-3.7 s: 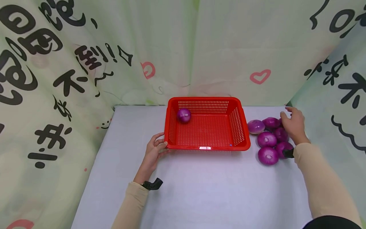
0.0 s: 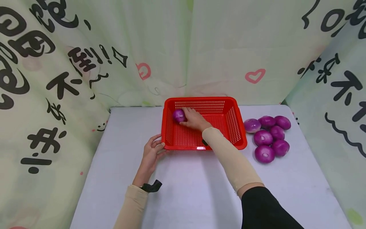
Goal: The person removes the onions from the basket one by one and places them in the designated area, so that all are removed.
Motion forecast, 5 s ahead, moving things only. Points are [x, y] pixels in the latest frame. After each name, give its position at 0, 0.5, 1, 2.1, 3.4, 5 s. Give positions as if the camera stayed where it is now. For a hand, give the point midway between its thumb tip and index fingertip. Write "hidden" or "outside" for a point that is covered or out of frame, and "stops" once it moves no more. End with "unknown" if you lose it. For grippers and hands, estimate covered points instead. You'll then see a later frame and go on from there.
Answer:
purple onion: [180, 116] [179, 115] [177, 117] [186, 119] [229, 113] [300, 128]
right hand: [186, 116] [186, 115] [179, 118] [188, 119] [232, 106] [305, 122]

